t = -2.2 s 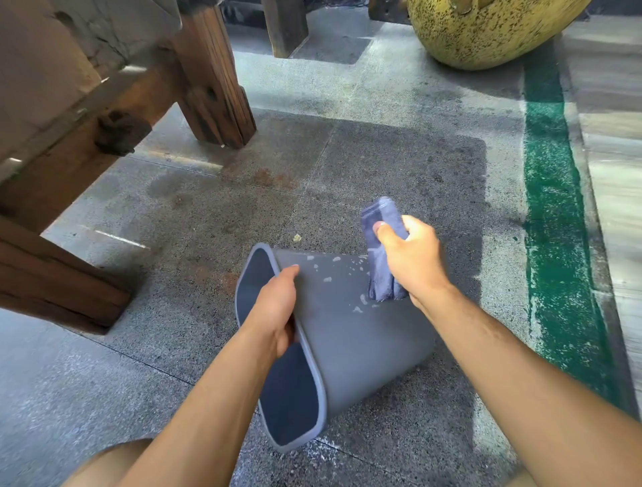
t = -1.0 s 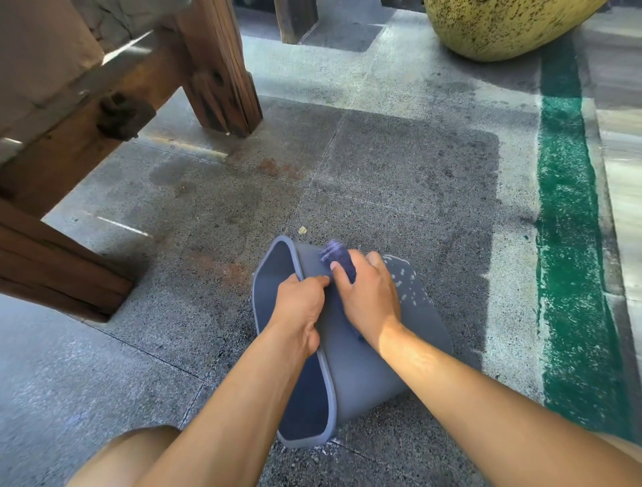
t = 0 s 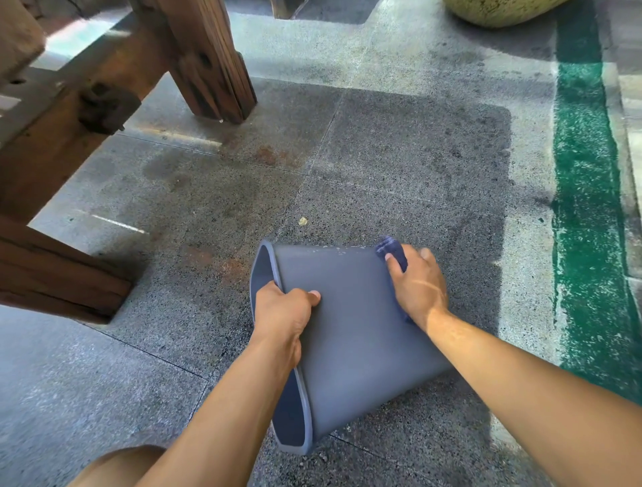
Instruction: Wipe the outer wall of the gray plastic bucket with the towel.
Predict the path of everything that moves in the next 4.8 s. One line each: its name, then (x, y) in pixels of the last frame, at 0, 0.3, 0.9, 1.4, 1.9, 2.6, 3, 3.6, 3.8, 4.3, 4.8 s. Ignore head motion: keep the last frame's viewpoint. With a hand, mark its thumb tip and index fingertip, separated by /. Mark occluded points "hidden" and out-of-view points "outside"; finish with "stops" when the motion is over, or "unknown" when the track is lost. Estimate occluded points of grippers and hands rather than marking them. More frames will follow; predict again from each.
gray plastic bucket: (349, 336) (352, 334) (354, 337) (350, 331) (332, 313) (342, 349) (341, 351) (339, 343) (338, 340) stops
blue-purple towel: (395, 263) (411, 261) (435, 281) (453, 282) (416, 242) (354, 233) (364, 237) (388, 243) (402, 247) (434, 256) (459, 295)
left hand: (318, 294)/(304, 284) (315, 295)/(299, 287) (314, 299)/(301, 286) (319, 278)/(319, 270) (326, 277)/(316, 272) (336, 213)/(382, 247) (331, 224)/(348, 279) (331, 268)/(313, 282) (330, 269)/(309, 282) (329, 276)/(303, 290) (323, 294)/(317, 303)
right hand: (393, 253)/(397, 257) (408, 248)/(410, 252) (428, 268)/(434, 282) (449, 256)/(455, 272) (410, 206)/(419, 235) (338, 214)/(360, 249) (354, 225)/(371, 258) (384, 231)/(384, 248) (397, 233)/(400, 251) (428, 239)/(433, 258) (446, 269)/(456, 283)

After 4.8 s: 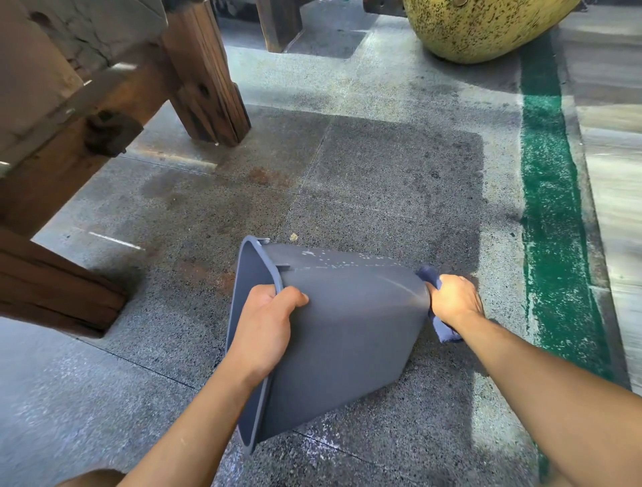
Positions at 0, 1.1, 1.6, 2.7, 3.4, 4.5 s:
gray plastic bucket: (323, 333) (320, 295) (308, 310) (312, 308) stops
blue-purple towel: (437, 303) (431, 232) (360, 249) (306, 264) (318, 257) (377, 257)
left hand: (309, 296)/(304, 305) (298, 253)/(317, 253) (263, 231)/(306, 252) (274, 234)/(313, 260) (266, 230)/(297, 259) (274, 239)/(271, 274)
right hand: (425, 279)/(434, 292) (435, 199)/(437, 218) (353, 213)/(369, 240) (299, 237)/(312, 255) (313, 234)/(320, 242) (369, 231)/(373, 248)

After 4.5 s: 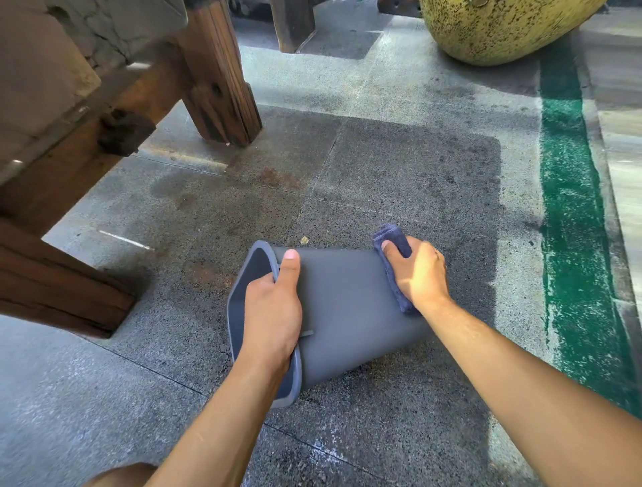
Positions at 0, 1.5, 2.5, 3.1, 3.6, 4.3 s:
gray plastic bucket: (329, 316) (338, 341) (324, 328) (318, 326) (311, 322) (311, 323)
blue-purple towel: (394, 266) (426, 252) (310, 311) (324, 293) (347, 288) (385, 285)
left hand: (291, 247)/(289, 284) (314, 300)/(344, 296) (286, 259)/(332, 278) (325, 288)/(328, 294) (310, 300)/(306, 296) (296, 304)/(293, 298)
right hand: (388, 239)/(390, 256) (416, 216)/(427, 245) (301, 272)/(314, 294) (320, 275)/(328, 295) (343, 267)/(352, 286) (381, 262)/(385, 280)

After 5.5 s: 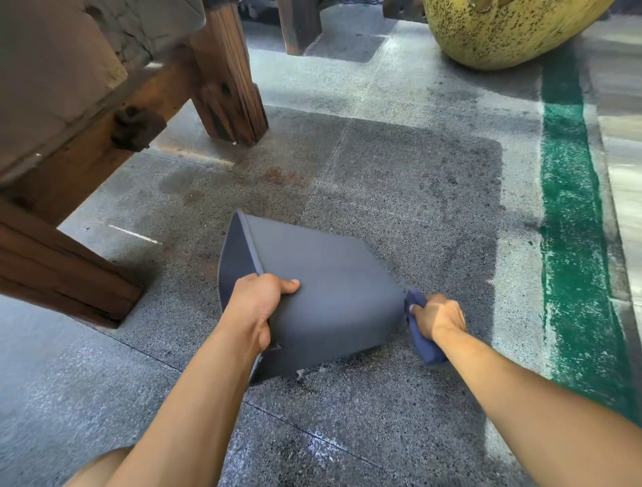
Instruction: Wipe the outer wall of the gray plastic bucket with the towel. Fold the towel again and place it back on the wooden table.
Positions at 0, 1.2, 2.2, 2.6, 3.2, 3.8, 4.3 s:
gray plastic bucket: (311, 297) (263, 308) (141, 222) stops
blue-purple towel: (421, 329) (388, 297) (271, 307) hidden hidden hidden hidden
left hand: (299, 287)/(292, 278) (274, 386)/(267, 386) (237, 268)/(276, 230) unknown
right hand: (415, 303)/(426, 312) (379, 265)/(377, 273) (295, 176)/(266, 223) unknown

